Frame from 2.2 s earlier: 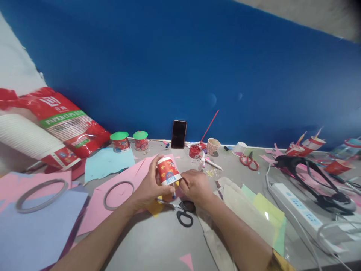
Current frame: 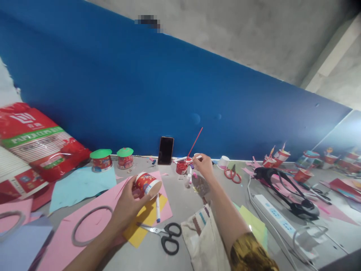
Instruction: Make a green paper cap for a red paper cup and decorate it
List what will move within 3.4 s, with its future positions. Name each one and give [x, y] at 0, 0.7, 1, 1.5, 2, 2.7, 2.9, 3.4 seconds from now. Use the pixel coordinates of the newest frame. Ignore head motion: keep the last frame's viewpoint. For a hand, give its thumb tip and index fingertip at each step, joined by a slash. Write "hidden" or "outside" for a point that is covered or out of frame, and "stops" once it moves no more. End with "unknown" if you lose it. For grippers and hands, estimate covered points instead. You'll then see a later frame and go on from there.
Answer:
white marker with red tip: [194, 159] [193, 161] [195, 161] [193, 160] [186, 172] [182, 197] stops
left hand: [154, 189]/[142, 176] [156, 189]/[144, 177] [156, 188]/[143, 177] [157, 191]/[145, 176] [146, 202]/[143, 174] [146, 207]/[150, 176] [150, 204]/[151, 176] [154, 203]/[152, 177]
right hand: [195, 159]/[193, 160] [189, 160]/[189, 164] [193, 158]/[191, 162] [196, 154]/[198, 159] [181, 169]/[181, 175] [174, 197]/[173, 200] stops

